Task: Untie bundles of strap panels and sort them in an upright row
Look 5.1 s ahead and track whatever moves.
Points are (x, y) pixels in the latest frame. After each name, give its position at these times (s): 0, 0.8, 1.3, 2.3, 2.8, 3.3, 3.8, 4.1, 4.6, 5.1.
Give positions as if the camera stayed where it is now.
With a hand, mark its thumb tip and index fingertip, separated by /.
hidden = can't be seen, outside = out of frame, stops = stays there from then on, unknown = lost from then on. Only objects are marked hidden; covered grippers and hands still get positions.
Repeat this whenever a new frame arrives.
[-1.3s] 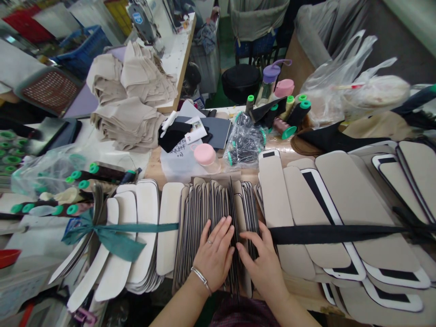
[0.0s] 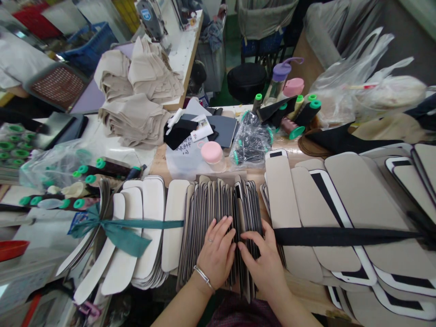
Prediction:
left hand: (229, 245)/(237, 232) (226, 244)/(233, 234) (227, 244)/(234, 234) (189, 272)/(176, 251) (227, 253)/(193, 223) (229, 249)/(199, 220) stops
right hand: (244, 245)/(243, 238) (242, 245)/(239, 240) (242, 244)/(240, 237) (238, 243)/(238, 238) (238, 243)/(238, 238) (241, 240)/(239, 235) (239, 242)/(237, 237) (237, 242)/(236, 239) (238, 240)/(235, 237) (234, 241)/(235, 239)

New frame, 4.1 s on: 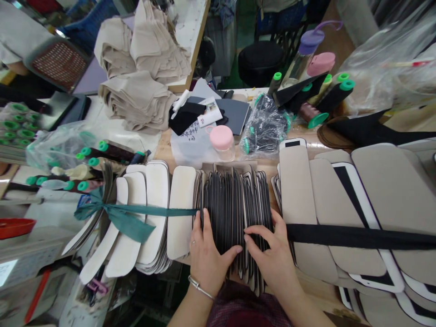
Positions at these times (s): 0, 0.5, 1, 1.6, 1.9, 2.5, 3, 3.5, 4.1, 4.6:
right hand: (249, 236)/(247, 232) (249, 234)/(246, 231) (245, 235)/(245, 233) (242, 235)/(243, 232) (244, 233)/(246, 224) (243, 235)/(239, 232) (241, 233)/(241, 230) (235, 234)/(237, 230) (240, 233)/(236, 228) (234, 233)/(234, 231)

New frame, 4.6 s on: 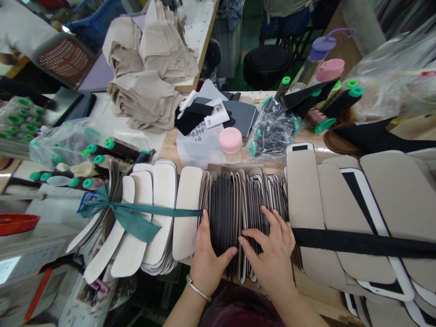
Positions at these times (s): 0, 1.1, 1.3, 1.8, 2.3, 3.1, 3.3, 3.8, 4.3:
left hand: (231, 245)/(204, 213) (224, 243)/(204, 214) (224, 243)/(204, 214) (224, 243)/(203, 214) (223, 242)/(203, 214) (222, 242)/(203, 214) (221, 242)/(202, 214) (218, 242)/(201, 214) (217, 242)/(202, 214)
right hand: (245, 236)/(245, 234) (238, 239)/(238, 234) (238, 238)/(238, 235) (238, 238)/(238, 234) (239, 238)/(236, 233) (235, 241)/(232, 237) (229, 240)/(231, 237) (232, 237)/(230, 232) (224, 238)/(227, 234)

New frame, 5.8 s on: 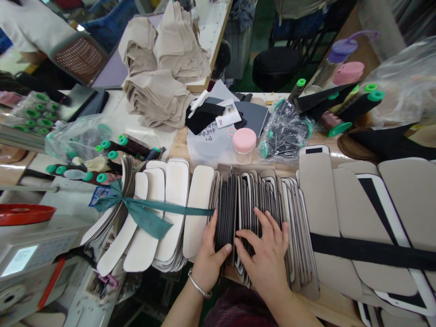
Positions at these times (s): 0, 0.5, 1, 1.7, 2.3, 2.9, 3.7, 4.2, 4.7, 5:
right hand: (239, 239)/(239, 234) (240, 239)/(241, 232) (237, 238)/(239, 234) (233, 238)/(233, 234) (231, 237)/(233, 233) (227, 239)/(229, 234) (224, 238)/(225, 233) (223, 239)/(226, 233) (225, 240)/(226, 234) (227, 239)/(226, 233)

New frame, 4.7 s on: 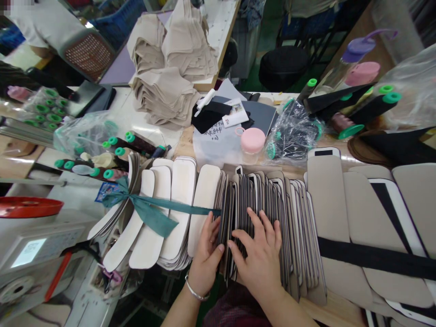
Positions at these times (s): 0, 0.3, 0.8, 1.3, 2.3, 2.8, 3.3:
left hand: (222, 243)/(214, 218) (223, 246)/(227, 234) (223, 245)/(224, 233) (225, 247)/(226, 234) (222, 243)/(219, 224) stops

